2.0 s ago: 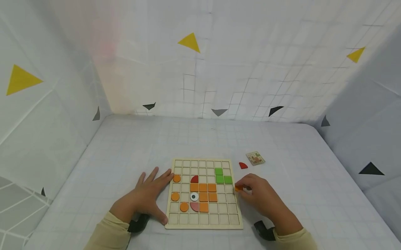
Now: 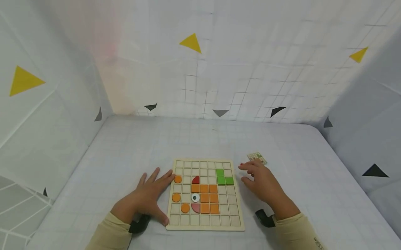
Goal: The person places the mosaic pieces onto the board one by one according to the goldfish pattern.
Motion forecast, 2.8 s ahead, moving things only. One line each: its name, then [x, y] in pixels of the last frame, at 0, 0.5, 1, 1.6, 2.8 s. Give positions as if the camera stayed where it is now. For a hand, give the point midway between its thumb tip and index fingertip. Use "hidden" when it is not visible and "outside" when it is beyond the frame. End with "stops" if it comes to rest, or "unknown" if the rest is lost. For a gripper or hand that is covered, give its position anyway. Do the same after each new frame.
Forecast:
red quarter-circle tile: [242, 165] [245, 167] [245, 169] [246, 173] [224, 209]
right hand: [244, 173] [250, 168] [248, 170] [248, 177] [224, 213]

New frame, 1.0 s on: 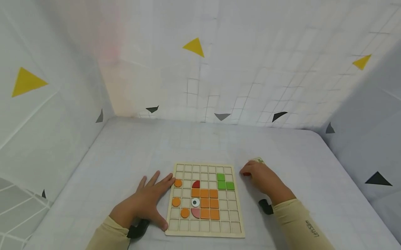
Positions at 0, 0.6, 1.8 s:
red quarter-circle tile: [246, 174] [247, 178] [225, 214]
right hand: [249, 175] [249, 182] [224, 219]

